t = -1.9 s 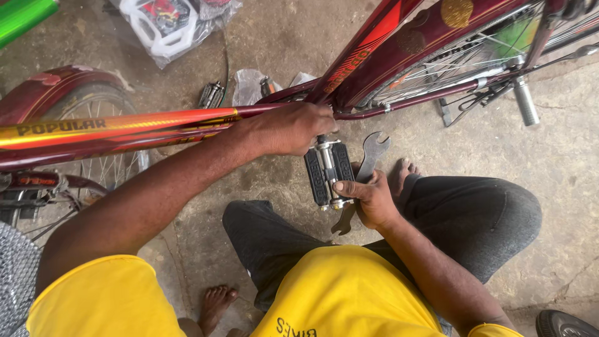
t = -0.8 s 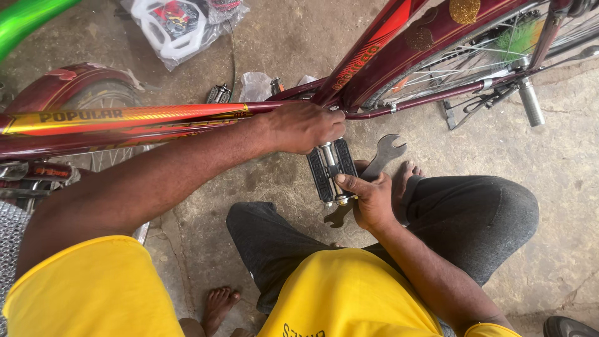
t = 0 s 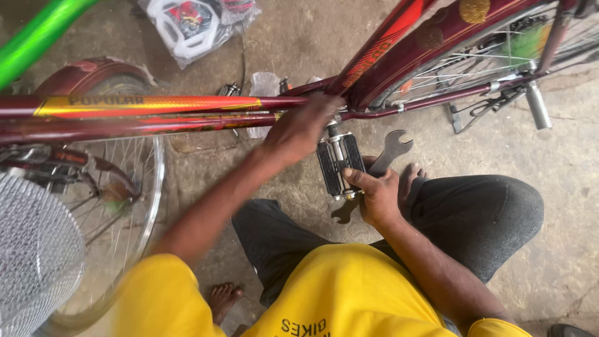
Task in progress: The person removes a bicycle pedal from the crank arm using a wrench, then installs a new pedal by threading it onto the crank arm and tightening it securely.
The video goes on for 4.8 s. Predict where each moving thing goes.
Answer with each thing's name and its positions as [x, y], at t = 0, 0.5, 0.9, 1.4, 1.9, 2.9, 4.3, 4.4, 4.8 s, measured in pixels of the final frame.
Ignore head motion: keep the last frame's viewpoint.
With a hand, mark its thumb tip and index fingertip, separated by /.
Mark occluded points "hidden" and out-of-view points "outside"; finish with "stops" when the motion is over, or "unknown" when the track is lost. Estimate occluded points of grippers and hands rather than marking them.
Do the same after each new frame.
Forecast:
steel open-ended wrench: [373, 176] [379, 176] [368, 147] [365, 137] [360, 126] [262, 158] [400, 123] [405, 118] [249, 122]
left hand: [324, 124]/[335, 106] [346, 157]/[327, 128] [353, 156]/[327, 116] [351, 150]/[332, 119] [349, 148]/[329, 115] [346, 150]/[331, 122] [348, 145]/[337, 118] [347, 145]/[337, 118] [341, 138]/[333, 129]
right hand: [348, 172]/[351, 160] [389, 150]/[369, 157] [353, 153]/[352, 142] [351, 116]/[321, 135] [333, 142]/[332, 125] [265, 160]/[263, 156] [447, 101]/[420, 109] [449, 97]/[427, 105] [249, 131]/[262, 122]

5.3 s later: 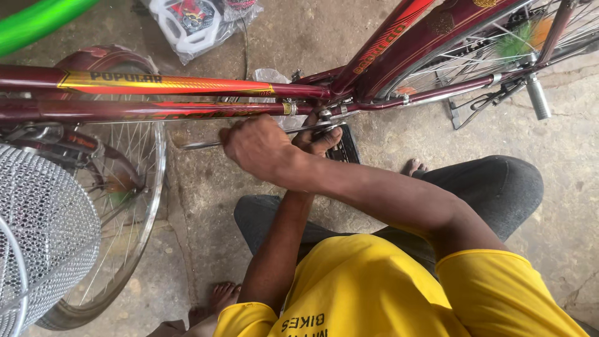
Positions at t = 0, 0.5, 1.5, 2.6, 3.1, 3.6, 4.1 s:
steel open-ended wrench: [257, 138] [414, 94] [281, 126] [383, 58] [360, 57] [381, 88] [399, 137]
black and chrome bicycle pedal: [337, 150] [343, 156] [350, 148] [339, 155] [337, 152] [364, 146] [367, 144]
left hand: [336, 121]/[327, 108] [344, 131]/[331, 105] [351, 124]/[340, 97] [343, 133]/[333, 106] [339, 129]/[326, 104] [367, 119]/[352, 92] [370, 116]/[350, 105]
right hand: [242, 145]/[242, 137] [438, 82]/[432, 84] [258, 132]/[248, 113] [364, 48]/[367, 32] [343, 54]/[337, 26] [383, 105]/[381, 80] [377, 127]/[373, 121]

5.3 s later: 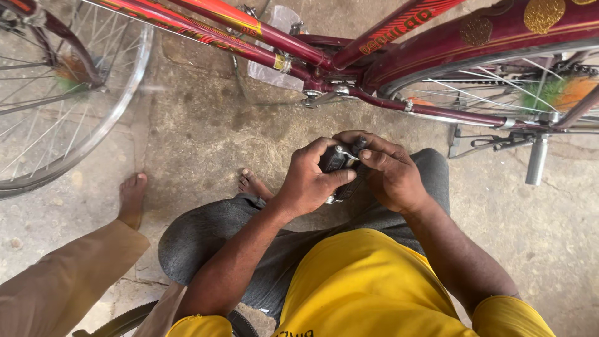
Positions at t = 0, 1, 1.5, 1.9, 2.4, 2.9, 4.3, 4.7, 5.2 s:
black and chrome bicycle pedal: [338, 169] [357, 189] [360, 185] [360, 186] [324, 153] [312, 140] stops
left hand: [354, 174]/[346, 152] [366, 184]/[359, 164] [371, 182]/[365, 162] [372, 182]/[366, 162] [331, 135]/[308, 105] [322, 122]/[303, 72] [329, 125]/[318, 81] [330, 124]/[319, 77] [331, 121]/[321, 77]
right hand: [365, 154]/[344, 140] [380, 173]/[368, 151] [384, 169]/[382, 148] [389, 173]/[366, 145] [339, 115]/[316, 116] [329, 101]/[310, 99] [322, 102]/[313, 101] [329, 100]/[317, 102] [326, 99]/[314, 100]

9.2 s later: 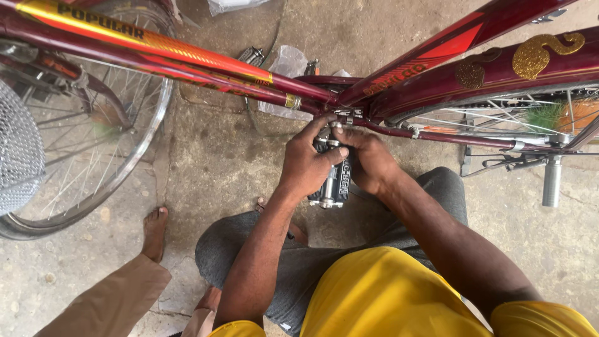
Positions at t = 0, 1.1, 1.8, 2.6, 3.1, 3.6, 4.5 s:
steel open-ended wrench: hidden hidden hidden hidden hidden [354, 140] [401, 142]
right hand: [340, 132]/[330, 131] [343, 133]/[335, 129] [352, 132]/[336, 137] [344, 181]/[345, 179] [347, 150]/[342, 148] [333, 153]/[334, 145] [405, 151]/[391, 137]

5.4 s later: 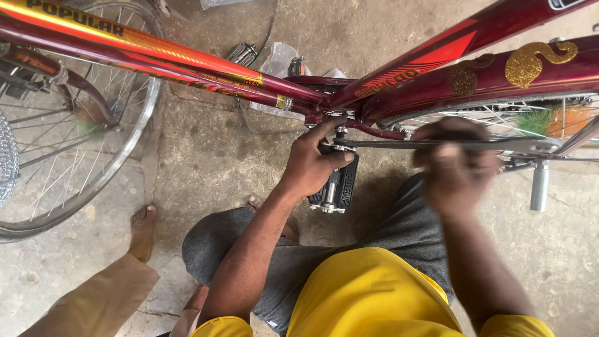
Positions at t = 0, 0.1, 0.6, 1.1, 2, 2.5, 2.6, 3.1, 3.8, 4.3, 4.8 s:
steel open-ended wrench: [447, 145] [441, 150] [416, 143] [430, 113] [405, 146] [377, 149] [394, 146] [257, 94] [403, 142] [380, 146] [266, 105]
left hand: [353, 159]/[346, 122] [353, 158]/[347, 120] [353, 157]/[343, 121] [351, 155]/[346, 125] [352, 153]/[345, 122] [348, 153]/[342, 124] [351, 151]/[345, 119] [342, 141]/[336, 123] [348, 150]/[341, 117] [350, 150]/[343, 117] [347, 141]/[344, 128]
right hand: [451, 141]/[444, 130] [445, 149]/[433, 138] [471, 141]/[438, 137] [394, 130]/[401, 122] [452, 142]/[434, 143] [396, 138]/[387, 143] [416, 137]/[408, 145] [268, 108]/[265, 86] [414, 132]/[407, 138] [396, 134]/[386, 136] [262, 124]/[267, 112]

